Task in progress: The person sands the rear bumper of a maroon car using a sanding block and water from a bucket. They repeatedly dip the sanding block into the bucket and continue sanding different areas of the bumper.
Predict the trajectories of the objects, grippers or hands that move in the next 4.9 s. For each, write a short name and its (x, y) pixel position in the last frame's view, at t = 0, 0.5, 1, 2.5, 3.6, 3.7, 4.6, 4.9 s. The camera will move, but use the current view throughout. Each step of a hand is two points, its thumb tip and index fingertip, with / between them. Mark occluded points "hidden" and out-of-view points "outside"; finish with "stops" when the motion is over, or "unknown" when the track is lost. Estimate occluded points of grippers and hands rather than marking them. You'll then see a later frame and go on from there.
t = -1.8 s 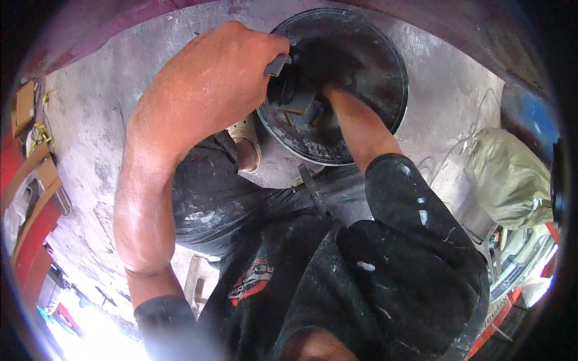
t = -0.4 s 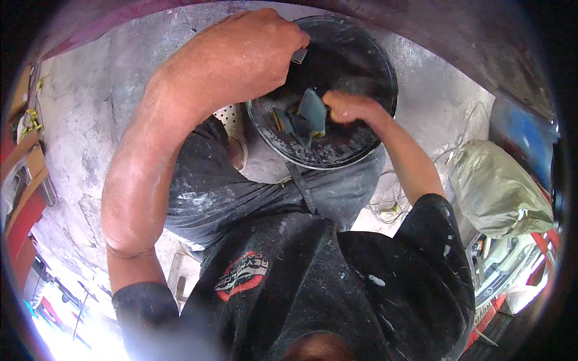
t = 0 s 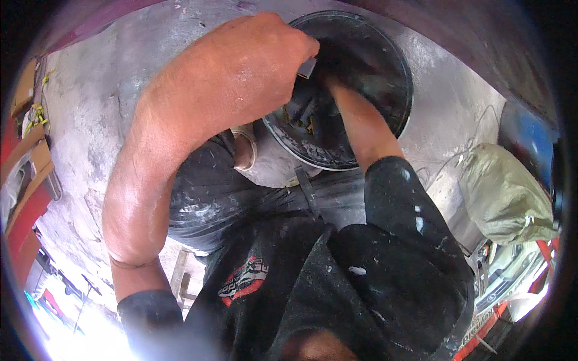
gray-green sandpaper pad with yellow backing: (301, 101) (298, 101) (349, 110) (519, 158) hidden hidden hidden hidden
small folded dark gray sandpaper piece: (307, 67) (302, 48) (308, 42) (310, 57) hidden hidden hidden hidden
left hand: (273, 62)/(299, 51) (278, 47)/(302, 39) (280, 33)/(302, 27) (328, 84)/(329, 57) (363, 69)/(338, 46) (360, 71)/(336, 51) (319, 73)/(311, 60) (306, 101)/(311, 83)
right hand: (314, 63)/(310, 54) (309, 89)/(303, 79) (329, 87)/(324, 75) (329, 95)/(328, 86) (395, 65)/(367, 65) (398, 67)/(369, 64) (321, 79)/(317, 67) (303, 91)/(306, 85)

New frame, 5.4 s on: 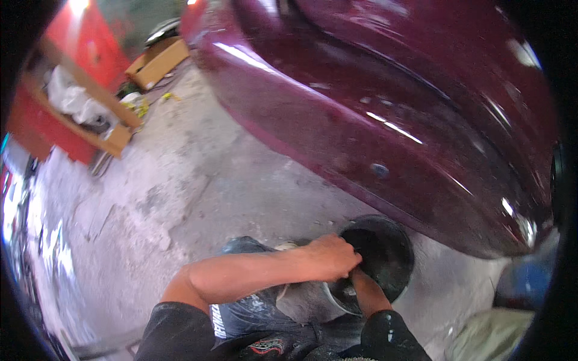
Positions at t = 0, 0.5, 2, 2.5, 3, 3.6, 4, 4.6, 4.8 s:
left hand: (344, 275)/(344, 261) (404, 150)/(403, 138) outside outside (425, 2)/outside outside stops
right hand: (336, 264)/(342, 261) (398, 287)/(399, 285) unknown

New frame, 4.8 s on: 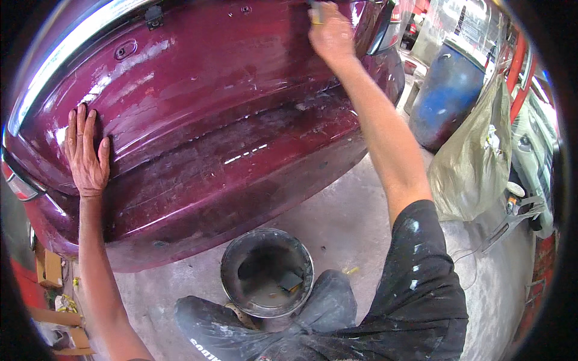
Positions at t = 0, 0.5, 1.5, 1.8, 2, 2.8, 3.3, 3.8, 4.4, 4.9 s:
gray-green sandpaper pad with yellow backing: (318, 13) (327, 6) (308, 24) (331, 34) (274, 70) (316, 64) (315, 56) (299, 40) (271, 27) (247, 17)
right hand: (308, 16)/(317, 10) (324, 6)/outside (287, 34)/(311, 19) (311, 39)/(340, 33) (259, 83)/(290, 66) (305, 72)/(329, 64) (298, 63)/(320, 51) (283, 49)/(307, 33) (272, 40)/(279, 20) (246, 11)/(241, 2)

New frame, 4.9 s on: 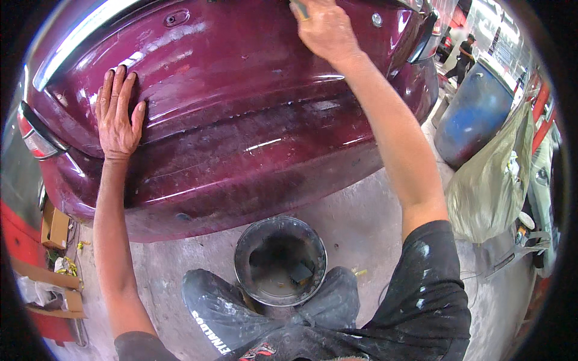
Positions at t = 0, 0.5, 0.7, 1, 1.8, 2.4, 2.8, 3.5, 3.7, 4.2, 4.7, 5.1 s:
gray-green sandpaper pad with yellow backing: (301, 7) (315, 0) outside outside (263, 53) (258, 23) (363, 36) (253, 92) (327, 81) (357, 59) (375, 49) (389, 31)
right hand: (301, 2)/outside (320, 8)/outside (320, 6)/outside (299, 6)/outside (264, 70)/(262, 41) (259, 40)/(263, 12) (347, 43)/(352, 39) (262, 113)/(254, 92) (328, 93)/(322, 76) (357, 69)/(356, 55) (372, 57)/(379, 47) (389, 45)/(392, 24)

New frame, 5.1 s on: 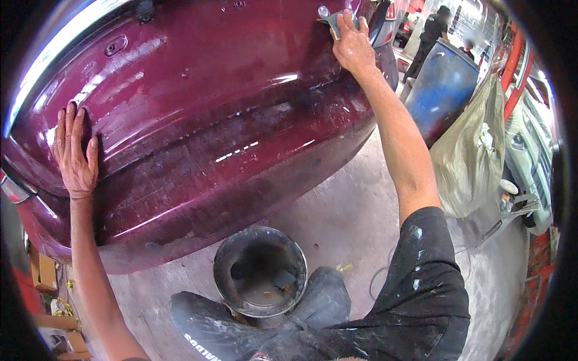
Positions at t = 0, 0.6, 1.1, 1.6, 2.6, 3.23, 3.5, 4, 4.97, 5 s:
gray-green sandpaper pad with yellow backing: (337, 23) (336, 30) (331, 10) (308, 5) outside (166, 42) (199, 22) (197, 34) (310, 16) (308, 17)
right hand: (338, 37)/(340, 15) (339, 43)/(338, 19) (323, 16)/(334, 8) (299, 16)/(309, 5) (277, 5)/outside (169, 64)/(168, 38) (196, 32)/(203, 7) (205, 42)/(211, 14) (291, 29)/(298, 17) (301, 23)/(308, 14)

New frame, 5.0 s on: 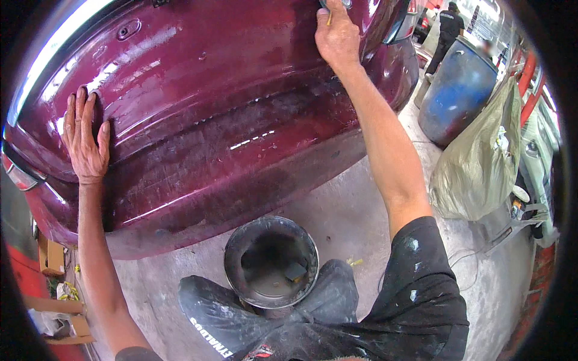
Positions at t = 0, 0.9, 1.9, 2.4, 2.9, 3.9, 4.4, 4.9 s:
gray-green sandpaper pad with yellow backing: (327, 6) (349, 13) outside (276, 49) (304, 44) (342, 51) (316, 41) (183, 38)
right hand: (321, 12)/(327, 3) (343, 24)/(350, 8) (307, 4)/outside (281, 65)/(275, 35) (287, 59)/(302, 46) (335, 57)/(344, 61) (322, 43)/(327, 45) (197, 56)/(187, 26)

